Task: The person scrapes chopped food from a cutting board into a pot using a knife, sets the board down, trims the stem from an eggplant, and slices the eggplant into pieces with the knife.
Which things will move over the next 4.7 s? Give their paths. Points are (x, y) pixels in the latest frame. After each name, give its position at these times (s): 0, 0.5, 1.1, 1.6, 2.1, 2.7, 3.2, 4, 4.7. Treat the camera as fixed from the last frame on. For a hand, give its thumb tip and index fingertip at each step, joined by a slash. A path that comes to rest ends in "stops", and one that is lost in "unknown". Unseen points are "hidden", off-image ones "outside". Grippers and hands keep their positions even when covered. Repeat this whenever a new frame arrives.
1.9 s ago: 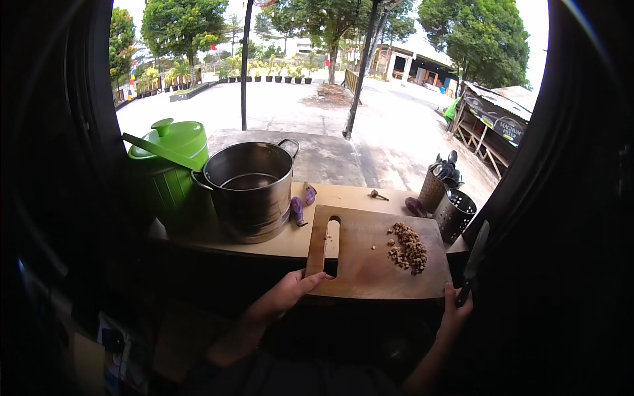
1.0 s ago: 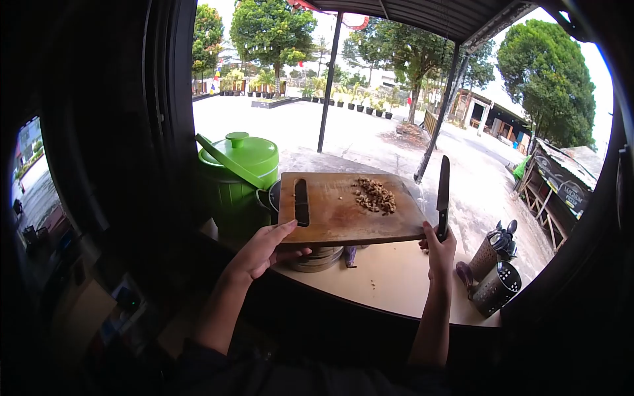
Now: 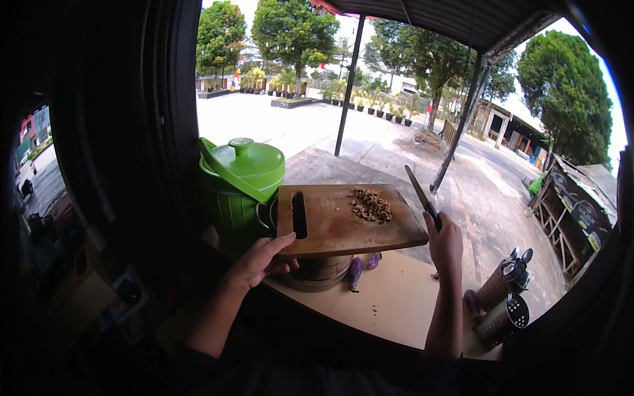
black-handled knife: (423, 198) (391, 201) (352, 204) (348, 194) (330, 194) (364, 191) (386, 217) (331, 204) (380, 213)
pile of chopped food: (371, 206) (370, 204) (338, 204) (331, 207) (331, 206) (331, 212) (330, 213) (320, 212) (324, 218)
right hand: (427, 211)/(436, 224) (399, 212)/(406, 210) (359, 212)/(369, 211) (360, 201)/(368, 198) (350, 204)/(351, 197) (382, 205)/(384, 199) (395, 231)/(402, 228) (346, 216)/(352, 210) (388, 224)/(396, 226)

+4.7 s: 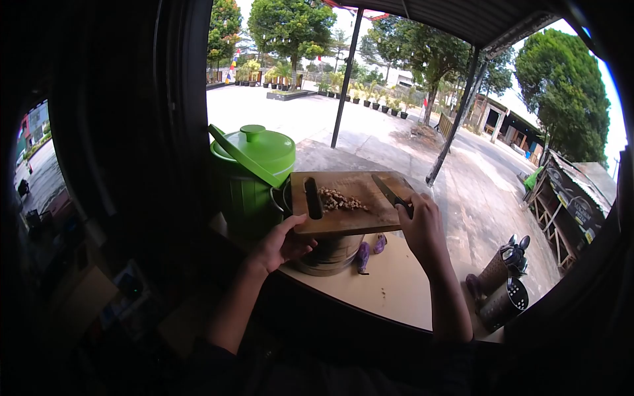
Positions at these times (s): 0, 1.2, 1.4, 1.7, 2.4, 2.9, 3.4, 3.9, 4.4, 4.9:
black-handled knife: (392, 196) (344, 185) (373, 199) (344, 202) (315, 199) (334, 208) (345, 186) (325, 183) (411, 171) (450, 210)
pile of chopped food: (339, 201) (329, 209) (329, 209) (327, 207) hidden hidden hidden hidden hidden hidden
right hand: (400, 206)/(407, 208) (354, 200)/(363, 202) (381, 210)/(389, 211) (355, 215)/(362, 215) (325, 210)/(333, 210) (346, 224)/(352, 223) (361, 199)/(365, 188) (336, 203)/(339, 195) (412, 196)/(420, 203) (429, 225)/(434, 230)

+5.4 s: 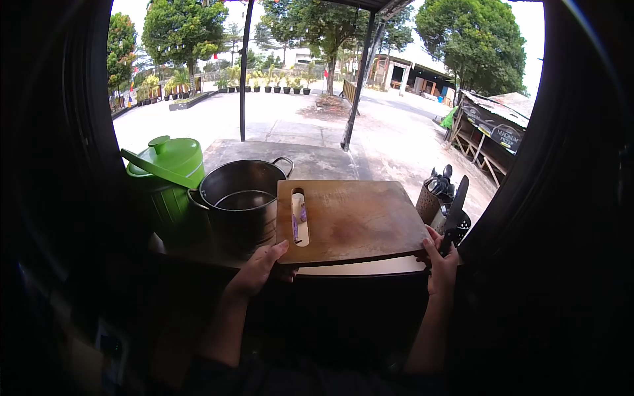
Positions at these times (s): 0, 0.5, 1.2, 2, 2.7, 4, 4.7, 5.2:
wooden cutting board: (351, 222) (375, 253) (361, 252) (362, 246) stops
black-handled knife: (455, 214) (457, 251) (426, 244) (396, 241) (399, 205) (377, 209) (418, 247) (404, 244)
purple eggplant: (410, 223) (410, 223) (410, 223) (410, 223) hidden (374, 240) (366, 238) (365, 237)
left hand: (284, 239)/(298, 256) (327, 264)/(335, 278) (325, 267)/(313, 286) (340, 278)/(339, 248) (338, 270)/(336, 248) (376, 243)/(380, 226) (376, 244)/(370, 227) (381, 237)/(372, 232)
right hand: (426, 239)/(433, 248) (432, 271)/(439, 277) (413, 264)/(416, 259) (402, 253)/(408, 247) (407, 222)/(409, 218) (378, 239)/(379, 228) (417, 263)/(418, 264) (408, 261)/(410, 242)

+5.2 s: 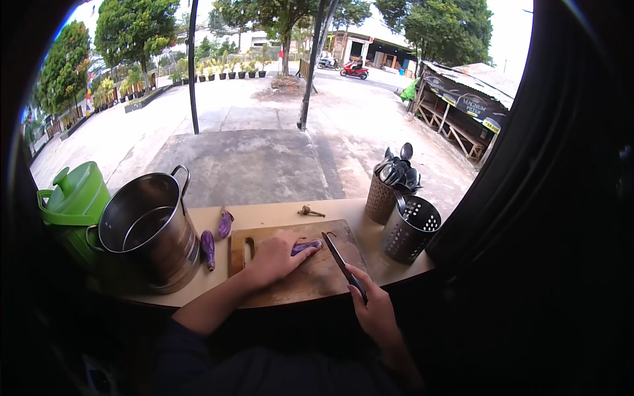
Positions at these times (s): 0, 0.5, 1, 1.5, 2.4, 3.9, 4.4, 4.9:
black-handled knife: (343, 266) (328, 263) (323, 258) (308, 234) (317, 249) (311, 240) (316, 249) (317, 252)
right hand: (350, 288)/(351, 263) (338, 285)/(335, 264) (335, 282)/(332, 263) (320, 261)/(318, 243) (328, 275)/(326, 255) (319, 261)/(318, 244) (324, 272)/(324, 254) (324, 276)/(325, 261)

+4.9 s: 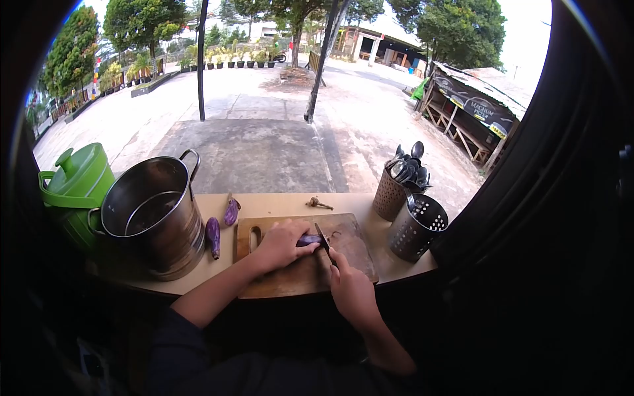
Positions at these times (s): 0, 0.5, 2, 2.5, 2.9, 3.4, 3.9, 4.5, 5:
black-handled knife: (326, 245) (323, 242) (324, 250) (356, 256) (345, 217) (350, 179) (322, 187) (340, 248) (337, 261)
eggplant stem: hidden hidden (332, 244) (332, 244) (334, 248) (344, 209) (338, 205) stops
left hand: (315, 247)/(307, 234) (316, 249)/(311, 238) (317, 246)/(308, 234) (310, 237)/(304, 230) (299, 217)/(312, 229) (311, 241)/(319, 234) (310, 251)/(304, 234) stops
right hand: (332, 269)/(333, 254) (330, 263)/(331, 248) (331, 273)/(333, 258) (357, 279)/(366, 276) (347, 243)/(356, 239) (353, 206)/(360, 201) (339, 196)/(345, 196) (341, 270)/(350, 267) (342, 284)/(347, 272)

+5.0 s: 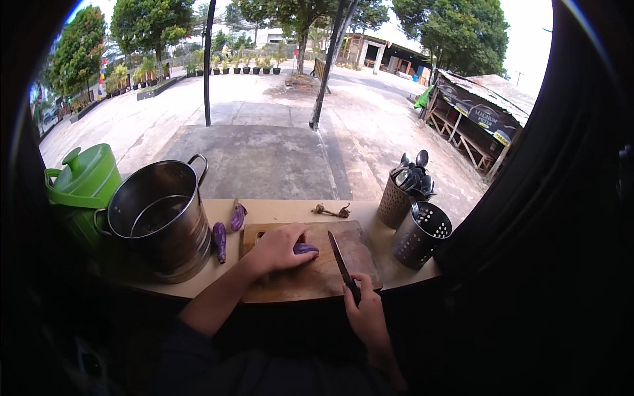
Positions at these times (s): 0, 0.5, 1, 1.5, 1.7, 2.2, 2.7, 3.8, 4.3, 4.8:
black-handled knife: (343, 267) (331, 266) (334, 261) (321, 267) (318, 266) (313, 263) (314, 267) (307, 248) (307, 242) (309, 250)
left hand: (314, 254)/(301, 241) (308, 242)/(299, 239) (307, 257)/(298, 248) (294, 252)/(287, 243) (298, 258)/(292, 243) (301, 254)/(293, 241) stops
right hand: (346, 289)/(352, 278) (335, 290)/(337, 264) (336, 286)/(341, 260) (324, 292)/(328, 266) (322, 290)/(324, 265) (316, 290)/(318, 264) (316, 295)/(318, 268) (310, 272)/(312, 249) (308, 268)/(312, 245) (311, 277)/(315, 254)

